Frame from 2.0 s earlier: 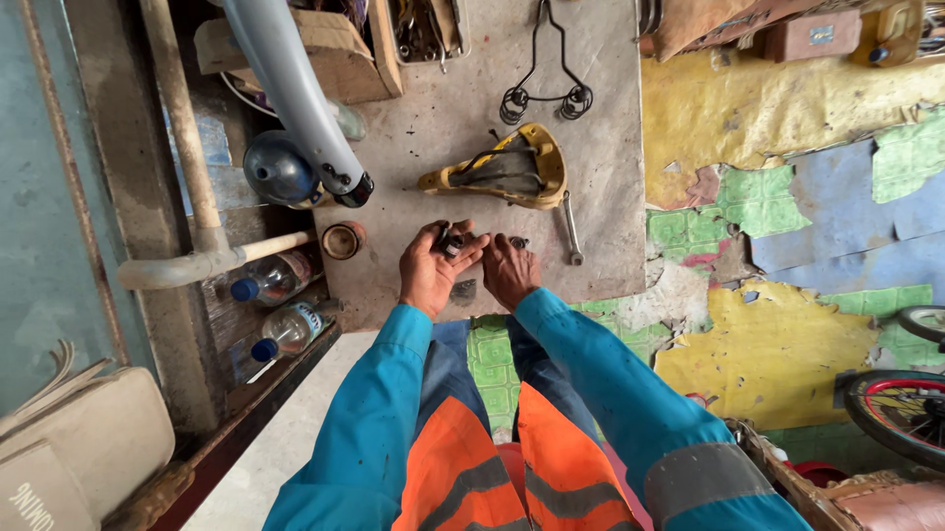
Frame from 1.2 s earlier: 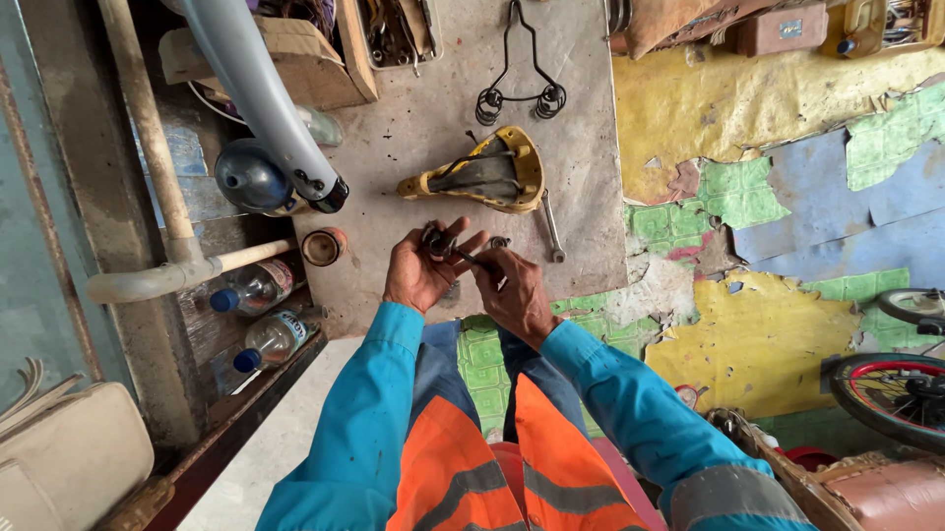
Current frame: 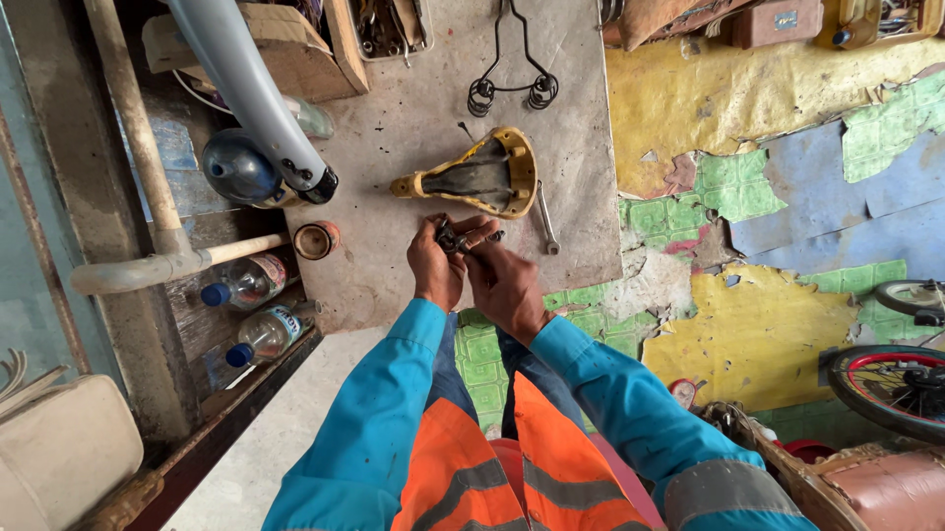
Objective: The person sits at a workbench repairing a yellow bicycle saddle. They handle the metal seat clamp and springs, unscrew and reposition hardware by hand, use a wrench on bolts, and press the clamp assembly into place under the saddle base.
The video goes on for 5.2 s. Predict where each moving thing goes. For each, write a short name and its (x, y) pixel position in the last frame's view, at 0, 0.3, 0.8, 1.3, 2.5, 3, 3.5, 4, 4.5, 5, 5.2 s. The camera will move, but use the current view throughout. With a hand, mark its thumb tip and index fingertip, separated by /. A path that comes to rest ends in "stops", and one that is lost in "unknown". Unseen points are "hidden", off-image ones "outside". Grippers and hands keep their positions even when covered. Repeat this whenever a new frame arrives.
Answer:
black metal seat clamp plates: (446, 236) (445, 236) (448, 239) (453, 231) (465, 223) (469, 231) (473, 236) (463, 214) (454, 192) (421, 171) (425, 157)
dark seat clamp bolt: (462, 248) (462, 247) (463, 248) (467, 239) (459, 212) (469, 216) (473, 218) (486, 212) (500, 181) (476, 128) (473, 120)
left hand: (433, 217)/(447, 220) (436, 217)/(449, 222) (436, 222)/(451, 226) (443, 215)/(457, 219) (443, 195)/(459, 199) (460, 201)/(471, 210) (464, 202)/(464, 201) (454, 191)/(469, 198) (444, 172)/(450, 181) (438, 152)/(439, 155) (436, 139)/(444, 135)
right hand: (471, 259)/(472, 247) (468, 259)/(471, 244) (474, 258)/(473, 244) (475, 251)/(476, 238) (481, 239)/(487, 211) (489, 252)/(471, 212) (481, 263)/(474, 222) (497, 233)/(492, 200) (503, 186)/(503, 154) (472, 132)/(474, 110) (467, 124)/(469, 100)

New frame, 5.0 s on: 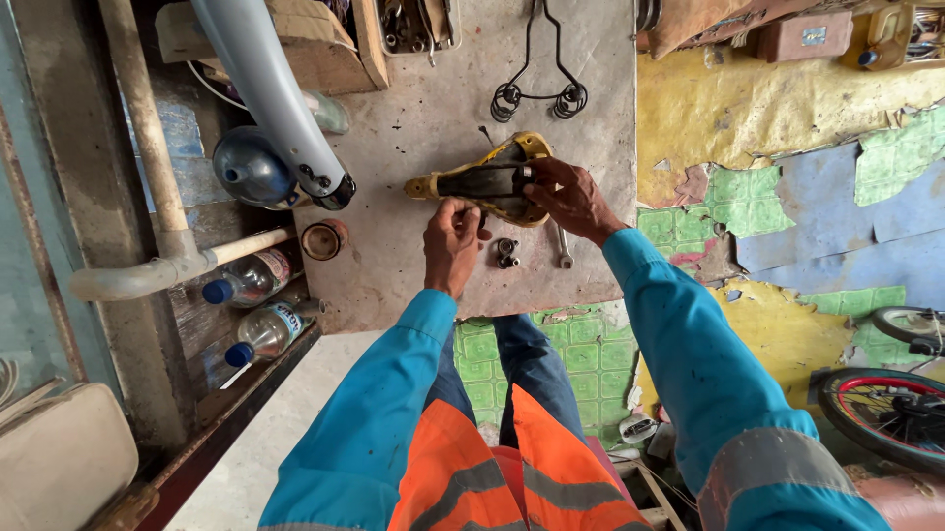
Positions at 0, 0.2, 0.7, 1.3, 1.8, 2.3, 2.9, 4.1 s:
dark seat clamp bolt: (523, 180) (519, 170) (539, 156) (533, 167) (519, 175) (510, 178) (492, 182) (484, 186)
left hand: (479, 202)/(480, 204) (478, 188)/(487, 183) (515, 173)/(518, 146) (509, 184)/(515, 163) (496, 189)/(501, 170) (494, 192)/(497, 172) (484, 197)/(487, 182) (485, 194)/(489, 177)
right hand: (519, 186)/(521, 159) (514, 174)/(516, 147) (551, 163)/(544, 140) (545, 182)/(534, 156) (527, 190)/(516, 160) (531, 191)/(502, 168) (516, 199)/(486, 175) (492, 191)/(488, 164)

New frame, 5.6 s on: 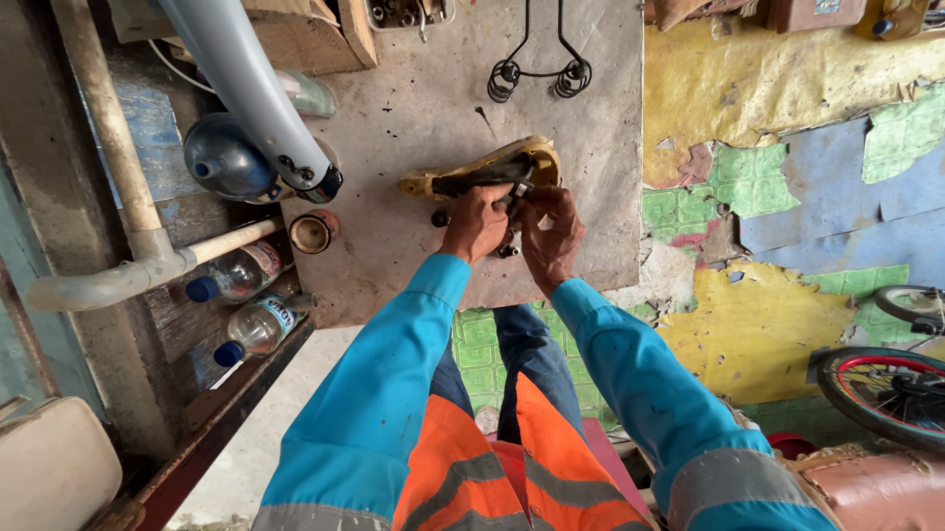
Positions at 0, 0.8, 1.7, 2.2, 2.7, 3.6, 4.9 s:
dark seat clamp bolt: (520, 192) (530, 157) (504, 161) (507, 168) (508, 183) (508, 196) (517, 194)
left hand: (507, 198)/(522, 172) (505, 169)/(515, 150) (509, 178)/(502, 174) (516, 186)/(504, 189) (516, 197)/(510, 207) (482, 221)/(503, 215) (507, 202)/(520, 202)
right hand: (522, 190)/(536, 182) (534, 152)/(546, 131) (510, 157)/(515, 146) (519, 167)/(517, 147) (513, 173)/(519, 163) (515, 188)/(518, 179) (524, 184)/(531, 173)

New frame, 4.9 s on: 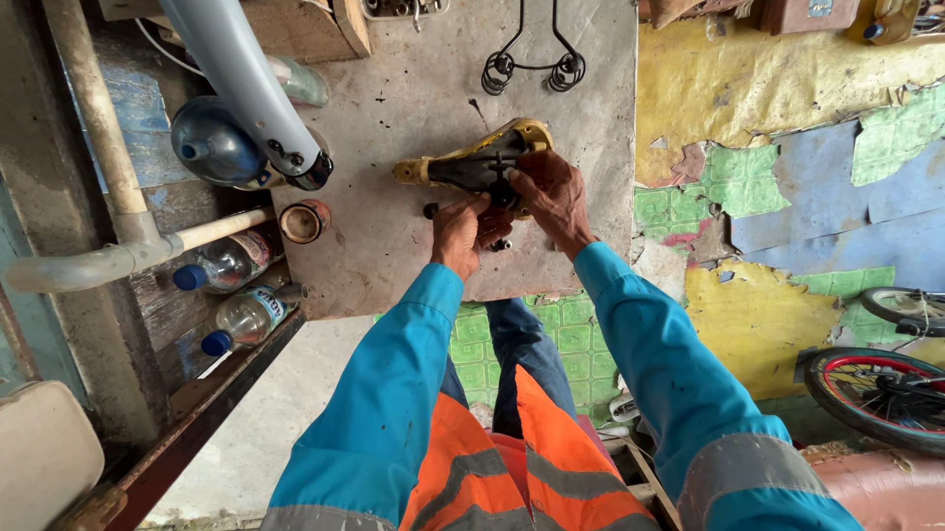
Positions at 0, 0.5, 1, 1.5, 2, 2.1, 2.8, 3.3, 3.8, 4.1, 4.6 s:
yellow bicycle saddle: (481, 165) (474, 167) (472, 166) (471, 169) (469, 174) (471, 174) (474, 182) stops
dark seat clamp bolt: (499, 174) (494, 176) (490, 177) (489, 177) (488, 183) (488, 182) (493, 192) (492, 197) stops
left hand: (489, 184)/(503, 184) (477, 202)/(485, 204) (482, 194)/(491, 185) (474, 194)/(486, 185) (480, 211)/(476, 197) (477, 214)/(470, 197) (483, 222)/(484, 209) (483, 226)/(476, 220) (480, 213)/(480, 220) (485, 206)/(483, 213) (484, 205)/(487, 212)
right hand: (505, 164)/(513, 154) (499, 165)/(505, 155) (497, 165)/(505, 157) (496, 167)/(501, 160) (492, 173)/(499, 163) (493, 173)/(501, 164) (496, 180)/(502, 171) (493, 185)/(503, 175) (495, 189)/(505, 178) (501, 187)/(510, 161) (508, 202)/(500, 165)

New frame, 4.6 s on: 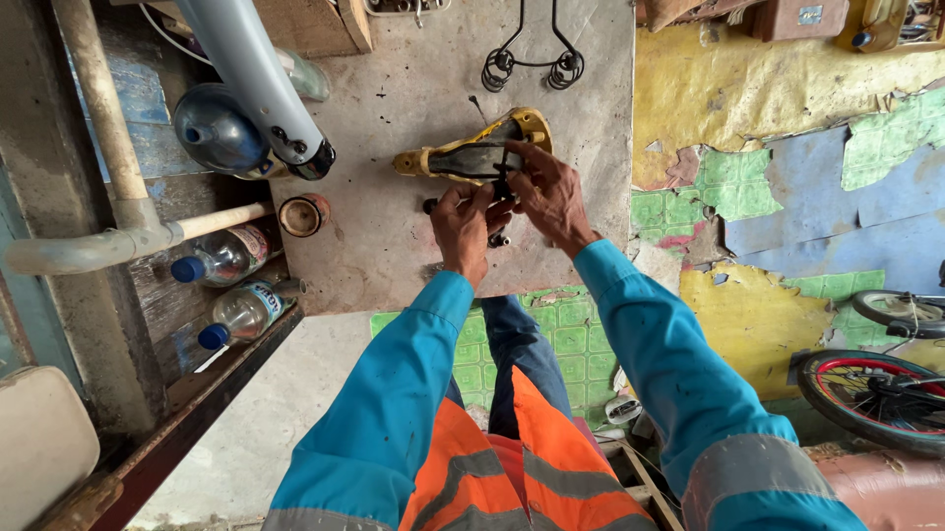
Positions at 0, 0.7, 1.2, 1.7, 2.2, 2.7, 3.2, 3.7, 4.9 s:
yellow bicycle saddle: (478, 155) (474, 165) (470, 162) (468, 161) (469, 161) (467, 158) (462, 148) (462, 143) (468, 143)
black metal seat clamp plates: (501, 189) (497, 175) (491, 174) (491, 179) (494, 180) (490, 177) (486, 165) (487, 159) (493, 159)
dark seat clamp bolt: (503, 168) (498, 161) (494, 163) (493, 166) (497, 169) (491, 167) (487, 156) (489, 151) (498, 153)
left hand: (488, 178)/(490, 186) (492, 163)/(490, 167) (489, 171)/(487, 165) (493, 186)/(491, 171) (490, 184)/(494, 173) (490, 182)/(489, 171) (488, 174)/(487, 162) (490, 164)/(485, 154) (490, 166)/(495, 153)
right hand: (512, 173)/(504, 138) (501, 155)/(493, 122) (500, 161)/(494, 133) (502, 164)/(494, 135) (503, 170)/(495, 139) (504, 167)/(492, 138) (499, 153)/(487, 128) (503, 152)/(490, 130) (491, 176)/(490, 130)

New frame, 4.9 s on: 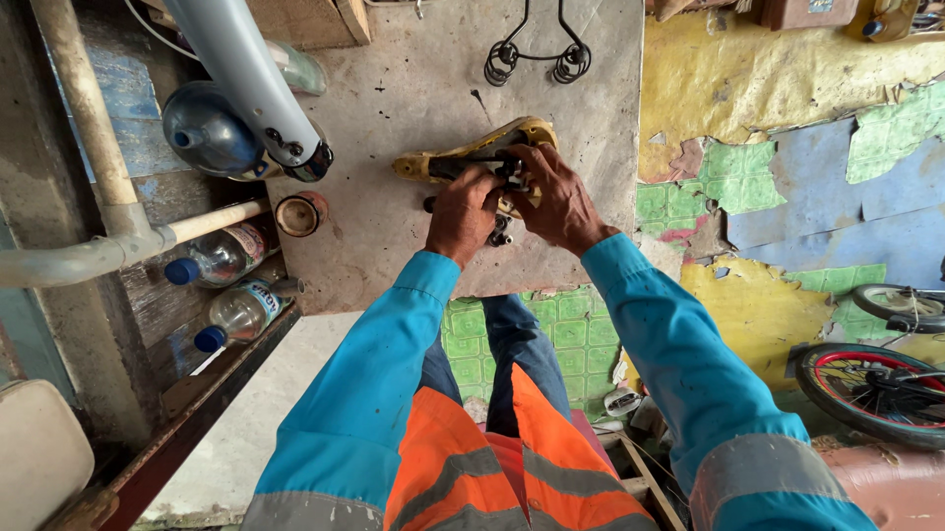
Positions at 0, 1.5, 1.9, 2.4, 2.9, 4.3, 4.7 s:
black metal seat clamp plates: (508, 177) (520, 190) (520, 191) (520, 184) (516, 185) (507, 193) (507, 196)
dark seat clamp bolt: (512, 170) (523, 184) (523, 186) (522, 177) (517, 178) (509, 186) (508, 191)
left hand: (504, 184)/(510, 170) (514, 198)/(512, 187) (512, 197)/(508, 187) (510, 188)/(506, 182) (511, 192)/(507, 183) (506, 203)/(504, 187) (511, 206)/(507, 188)
right hand: (505, 194)/(505, 146) (511, 199)/(518, 164) (519, 199)/(517, 168) (524, 196)/(520, 161) (528, 190)/(517, 165) (519, 210)/(515, 178) (517, 207)/(517, 180)

